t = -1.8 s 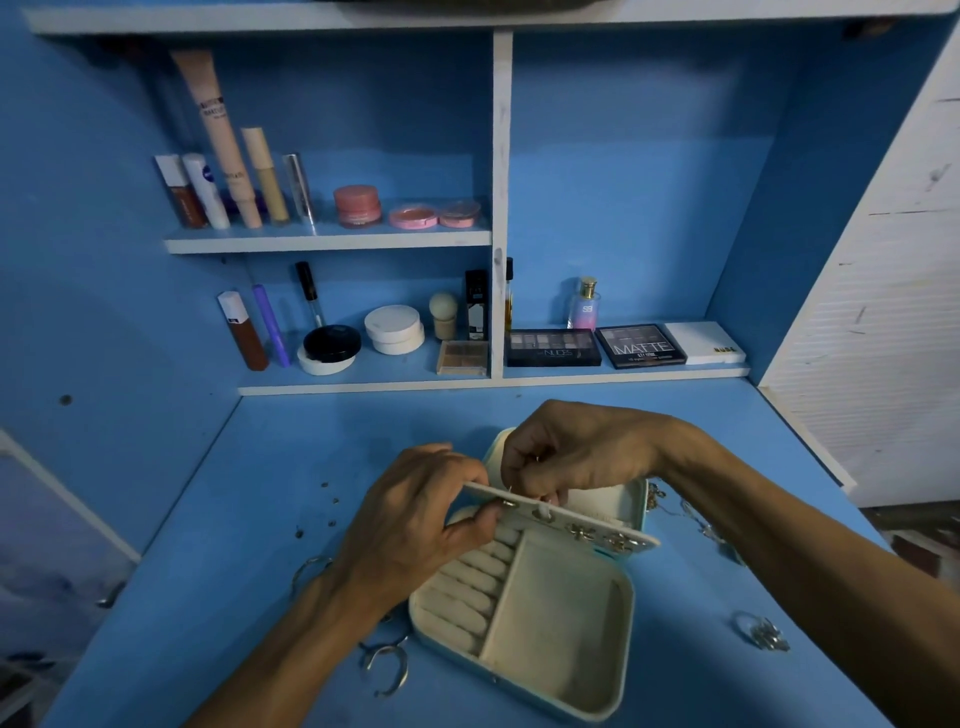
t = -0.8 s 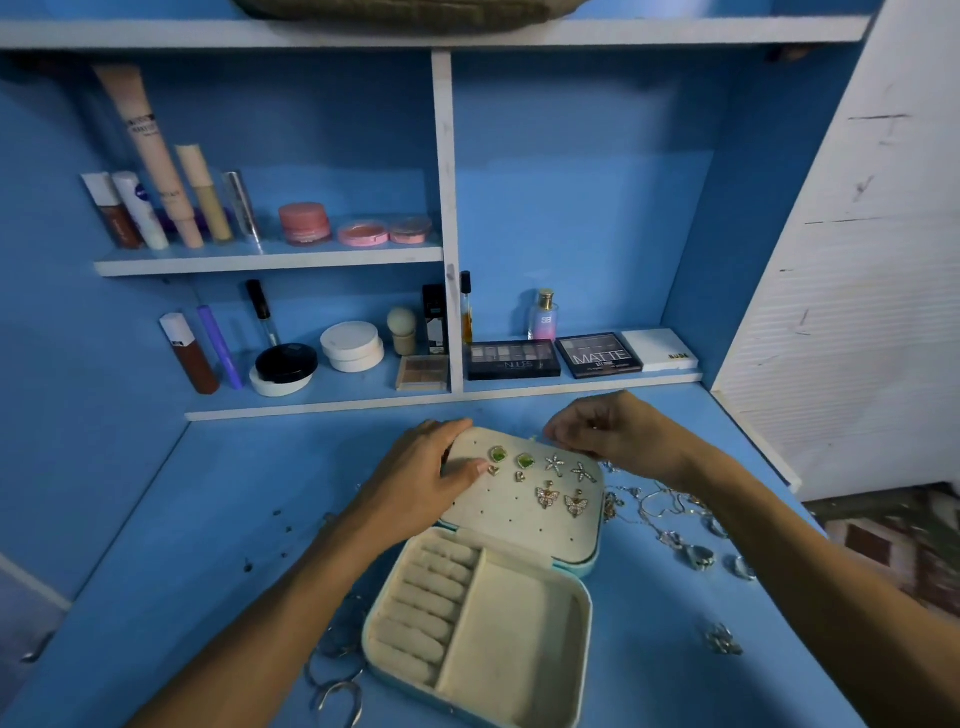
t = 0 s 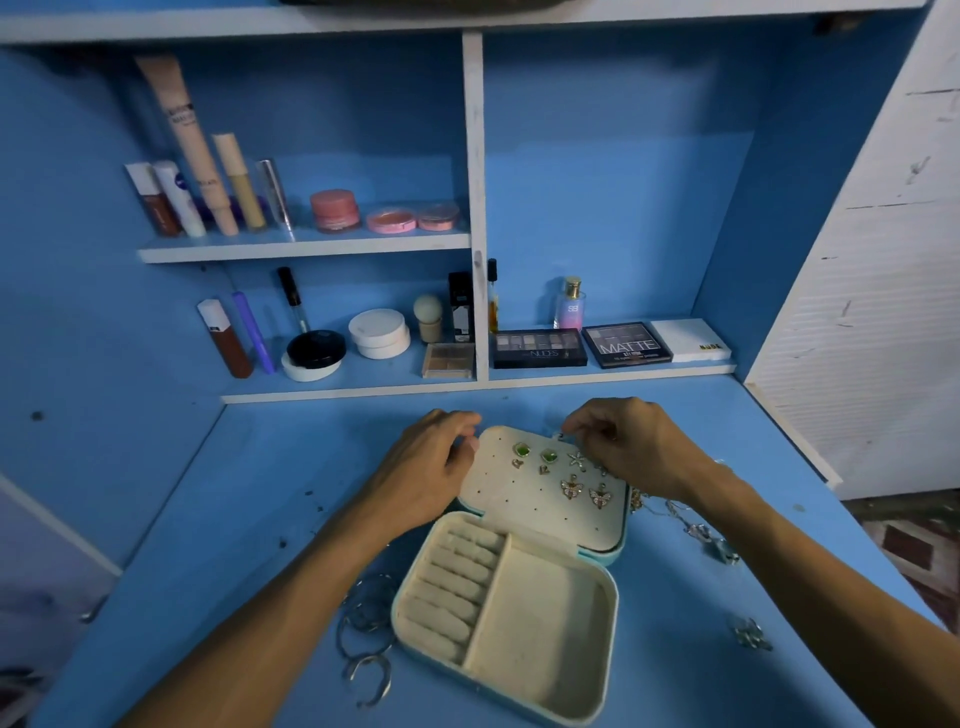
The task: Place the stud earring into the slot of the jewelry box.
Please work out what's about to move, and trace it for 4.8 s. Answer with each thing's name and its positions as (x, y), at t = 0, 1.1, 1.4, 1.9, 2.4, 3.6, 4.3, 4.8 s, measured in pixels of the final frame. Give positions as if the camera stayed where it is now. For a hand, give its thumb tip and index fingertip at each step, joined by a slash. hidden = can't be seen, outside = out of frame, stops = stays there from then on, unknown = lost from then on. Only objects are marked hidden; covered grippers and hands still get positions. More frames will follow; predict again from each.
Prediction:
left hand: (469, 439)/(475, 426) (332, 485)/(347, 474) (313, 493)/(332, 482) (296, 495)/(310, 484) (267, 511)/(280, 507) (250, 523)/(261, 522) (293, 507)/(304, 498) (374, 499)/(383, 496)
right hand: (585, 431)/(563, 432) (385, 500)/(372, 498) (360, 512)/(346, 504) (364, 492)/(355, 490) (379, 497)/(363, 495) (311, 488)/(310, 490) (365, 461)/(357, 466) (423, 453)/(419, 455)

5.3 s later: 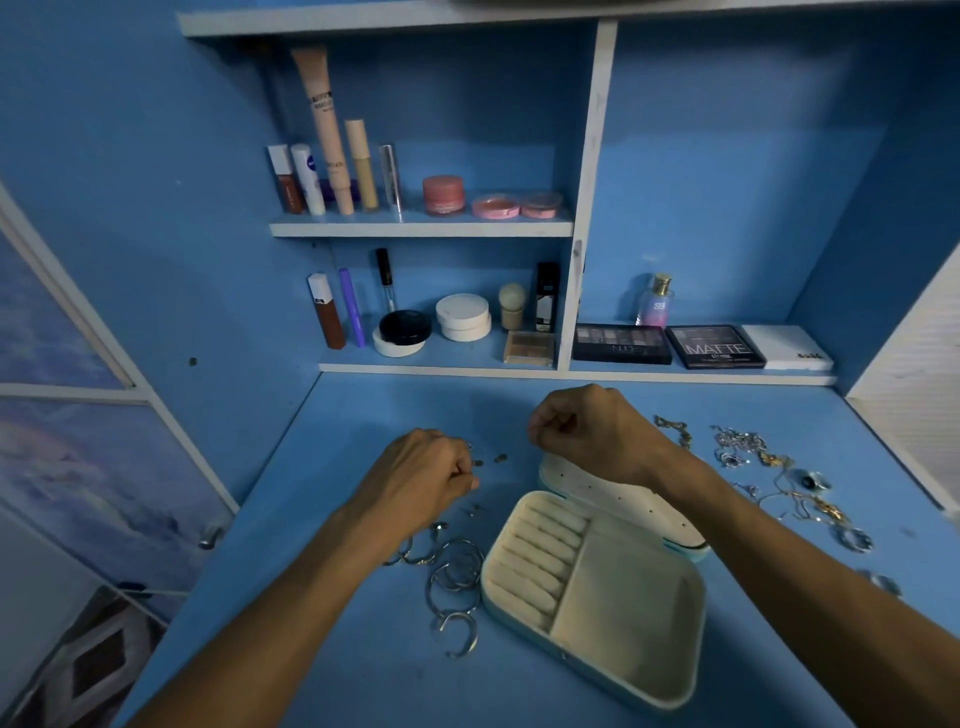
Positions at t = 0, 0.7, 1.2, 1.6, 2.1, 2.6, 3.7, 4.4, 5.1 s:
mint jewelry box with hinged earring panel: (603, 555) (603, 555) (603, 555) (603, 555) (618, 543) (614, 540) (612, 549) (608, 567) (610, 562)
silver heart stud earring: hidden (539, 450) (629, 474) (626, 475) (627, 473) (622, 477) (624, 496) hidden hidden
left hand: (478, 475)/(467, 470) (531, 449)/(538, 440) (624, 471)/(632, 464) (622, 467)/(626, 455) (622, 469)/(629, 465) (615, 477)/(558, 404) (616, 495)/(568, 413) (590, 520)/(554, 454) (588, 515)/(581, 460)
right hand: (540, 433)/(531, 437) (598, 427)/(587, 431) (682, 436)/(668, 438) (692, 411)/(676, 415) (689, 382)/(686, 395) (683, 392)/(676, 395) (639, 498)/(620, 495) (625, 507)/(613, 514) (623, 504)/(614, 514)

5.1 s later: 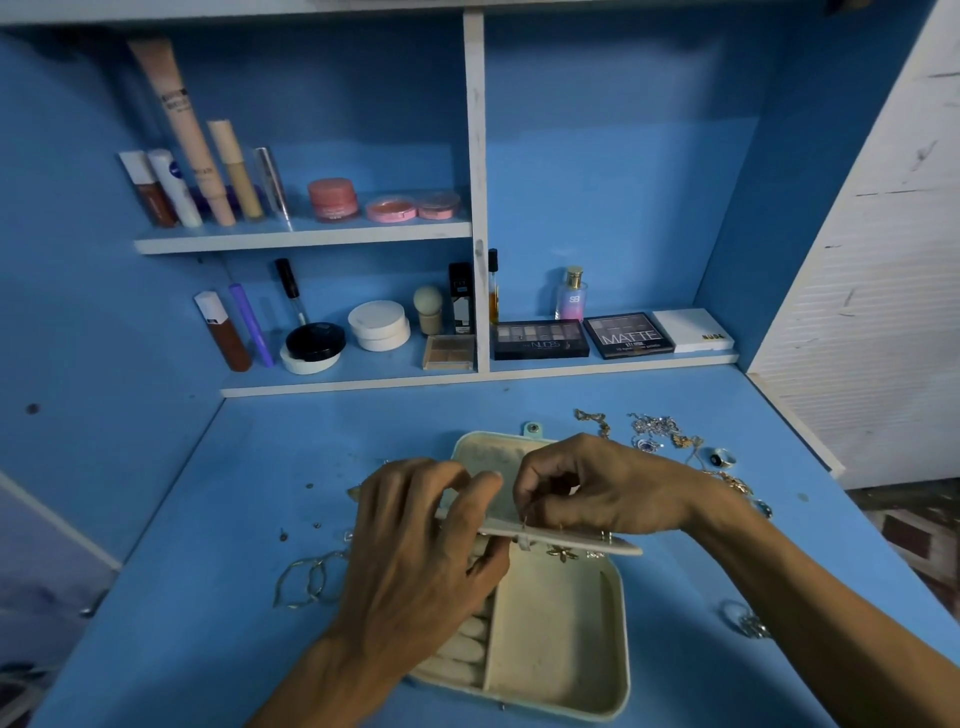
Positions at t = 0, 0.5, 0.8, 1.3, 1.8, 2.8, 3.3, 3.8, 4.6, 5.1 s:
left hand: (501, 525)/(485, 470) (519, 506)/(515, 405) (532, 505)/(507, 422) (485, 518)/(475, 510) (468, 538)/(468, 531) (497, 528)/(474, 529) (493, 532)/(476, 528) (501, 528)/(472, 530) (500, 536)/(476, 528) (505, 532)/(480, 528)
right hand: (536, 508)/(526, 520) (543, 484)/(517, 485) (544, 491)/(516, 483) (532, 515)/(519, 517) (537, 517)/(523, 525) (522, 528)/(516, 535) (536, 524)/(524, 529) (528, 531)/(516, 533) (534, 523)/(515, 528) (519, 525)/(513, 532)

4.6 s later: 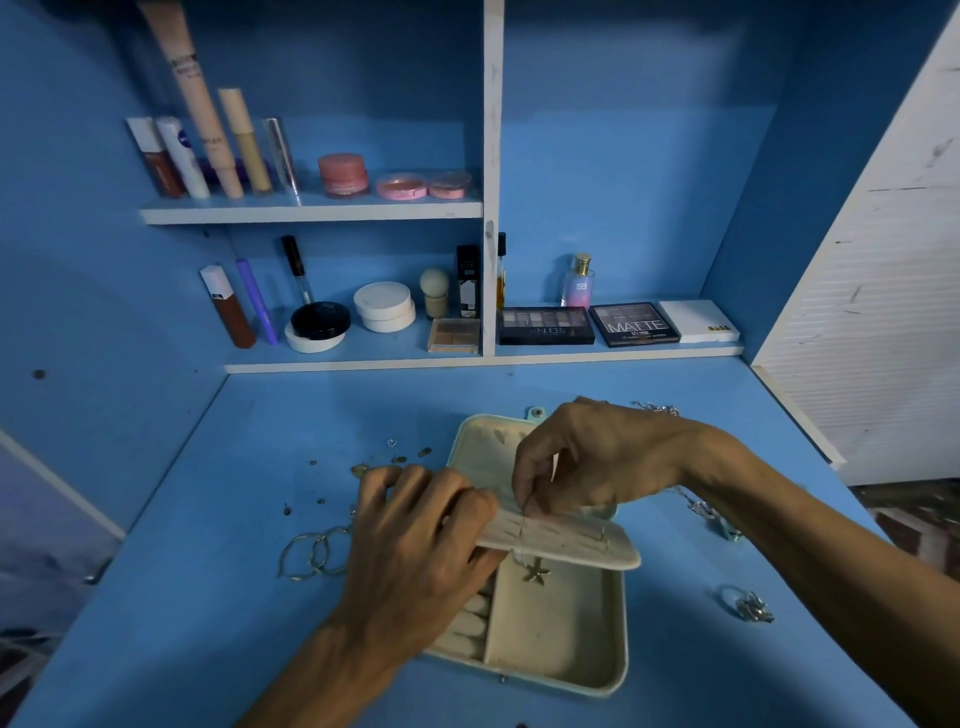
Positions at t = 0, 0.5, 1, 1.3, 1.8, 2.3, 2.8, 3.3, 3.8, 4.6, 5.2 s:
right hand: (538, 503)/(519, 507) (523, 505)/(517, 511) (538, 501)/(516, 501) (540, 494)/(528, 506) (539, 498)/(523, 501) (548, 504)/(536, 495) (535, 509)/(525, 492) stops

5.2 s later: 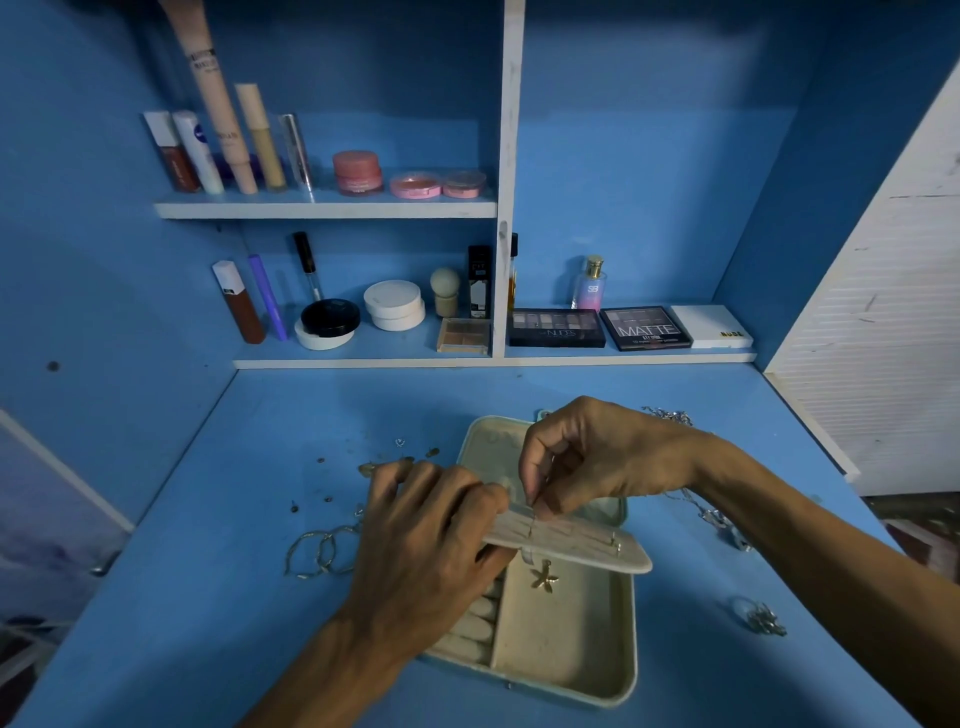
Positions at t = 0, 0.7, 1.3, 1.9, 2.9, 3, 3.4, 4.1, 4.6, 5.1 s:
mint jewelry box with hinged earring panel: (540, 560) (539, 560) (539, 560) (540, 560) (540, 559) (540, 559) (537, 558) (536, 531) (535, 539) (536, 540)
left hand: (515, 514)/(494, 497) (511, 517)/(494, 497) (511, 516)/(494, 497) (515, 519)/(494, 496) (518, 512)/(493, 496) (522, 511)/(492, 495) (525, 508)/(493, 481) (546, 464)/(524, 360) (548, 550)/(541, 548) (577, 588)/(562, 559)
right hand: (543, 512)/(532, 495) (571, 502)/(546, 511) (546, 504)/(530, 498) (544, 505)/(533, 509) (549, 506)/(531, 515) (546, 506)/(530, 516) (551, 502)/(533, 504) (619, 392)/(597, 407) (609, 414)/(589, 420) (610, 418)/(592, 425)

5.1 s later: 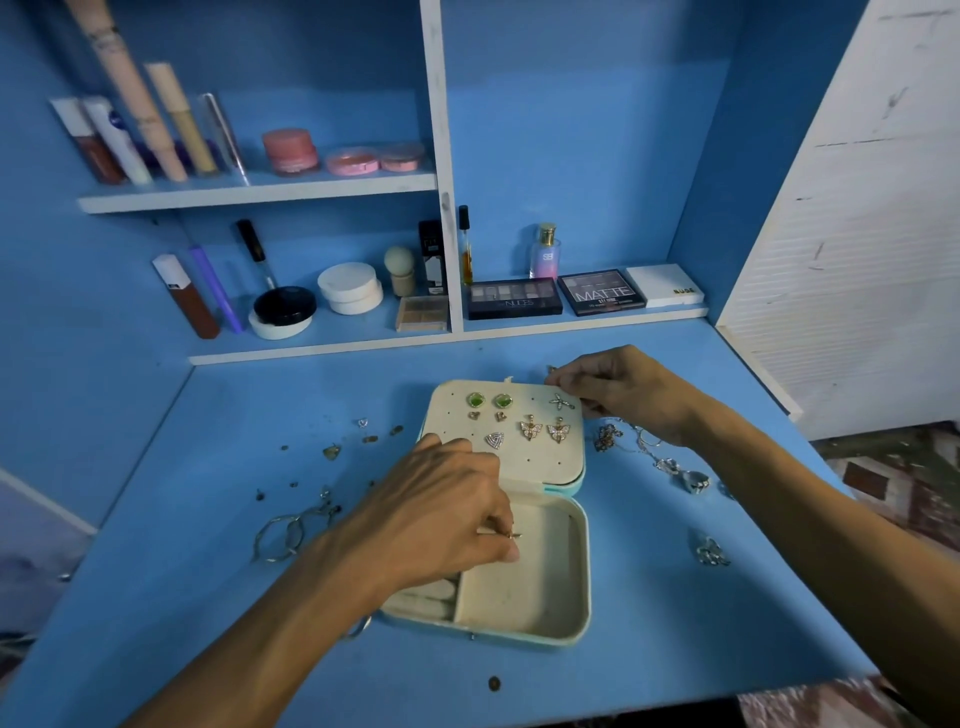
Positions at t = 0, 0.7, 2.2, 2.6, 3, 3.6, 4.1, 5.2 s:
starfish stud earring: (513, 536) (518, 454) (534, 389) (530, 384) (530, 462) hidden hidden hidden
left hand: (535, 541)/(522, 517) (507, 444)/(518, 451) (527, 387)/(540, 379) (525, 384)/(512, 350) (520, 452)/(508, 430) (502, 529)/(485, 527) (499, 536)/(484, 534) (501, 536)/(481, 540)
right hand: (564, 380)/(548, 388) (568, 363)/(548, 375) (574, 355)/(548, 365) (576, 353)/(547, 369) (576, 390)/(550, 409) (556, 449)/(541, 444) (545, 471)/(527, 469) (471, 456)/(462, 450)

